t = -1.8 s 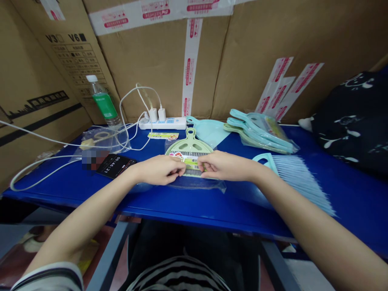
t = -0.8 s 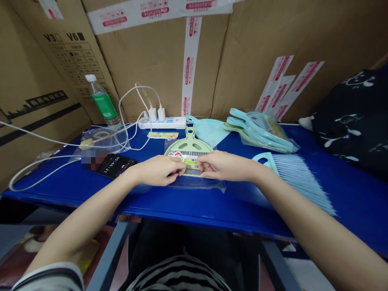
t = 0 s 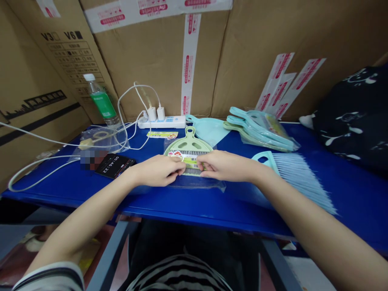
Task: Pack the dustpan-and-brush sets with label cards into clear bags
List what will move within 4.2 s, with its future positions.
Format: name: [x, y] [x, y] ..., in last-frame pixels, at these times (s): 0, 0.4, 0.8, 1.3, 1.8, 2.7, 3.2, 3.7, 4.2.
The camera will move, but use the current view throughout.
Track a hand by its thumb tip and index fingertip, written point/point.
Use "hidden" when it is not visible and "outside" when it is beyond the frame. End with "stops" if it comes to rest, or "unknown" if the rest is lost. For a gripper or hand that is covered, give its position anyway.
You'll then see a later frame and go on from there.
left hand: [174, 174]/[176, 180] [174, 174]/[176, 179] [174, 174]/[176, 180] [174, 174]/[176, 180] [174, 174]/[176, 179] [173, 174]/[177, 178] [180, 180]/[180, 174] [177, 167]/[174, 173] [172, 161]/[173, 165]
right hand: [202, 175]/[204, 174] [202, 175]/[204, 175] [202, 175]/[204, 174] [203, 174]/[205, 175] [202, 175]/[204, 174] [205, 173]/[203, 171] [208, 175]/[200, 167] [206, 184]/[209, 177] [211, 171]/[209, 172]

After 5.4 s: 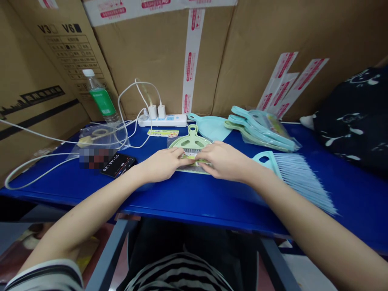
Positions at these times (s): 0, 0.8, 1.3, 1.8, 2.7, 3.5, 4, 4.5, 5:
left hand: [174, 163]/[193, 161] [176, 164]/[191, 163] [165, 155]/[177, 161] [158, 154]/[168, 161] [171, 156]/[167, 156] [169, 156]/[169, 156] stops
right hand: [200, 164]/[198, 166] [200, 159]/[198, 155] [217, 161]/[213, 160] [220, 164]/[213, 161] [218, 163]/[214, 161] [219, 161]/[215, 162] [218, 160]/[214, 162] [217, 159]/[213, 160] [216, 158]/[212, 158]

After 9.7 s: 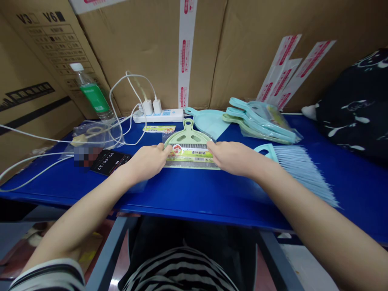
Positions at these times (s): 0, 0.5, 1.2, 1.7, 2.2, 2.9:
left hand: [162, 157]/[165, 154] [162, 156]/[165, 153] [162, 157]/[166, 154] [162, 157]/[164, 155] [163, 160]/[166, 156] [176, 168]/[173, 168]
right hand: [214, 155]/[209, 153] [215, 155]/[209, 153] [215, 155]/[209, 152] [218, 156]/[212, 156] [215, 156]/[204, 158] [212, 153]/[219, 150]

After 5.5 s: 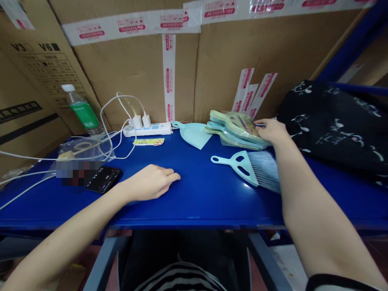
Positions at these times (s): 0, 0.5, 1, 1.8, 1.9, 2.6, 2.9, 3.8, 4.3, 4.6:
green dustpan-and-brush set with label in clear bag: hidden [241, 123] [242, 121] [235, 121] [236, 121] [233, 121] [232, 120] [238, 119] [242, 120] [244, 120]
left hand: [170, 182]/[177, 182] [170, 182]/[177, 181] [170, 183]/[176, 182] [129, 166]/[132, 166] [129, 167]/[132, 167] [132, 168]/[137, 169] [134, 169]/[139, 169] [150, 165]/[155, 166] [187, 147]/[193, 145] [194, 151]/[195, 154]

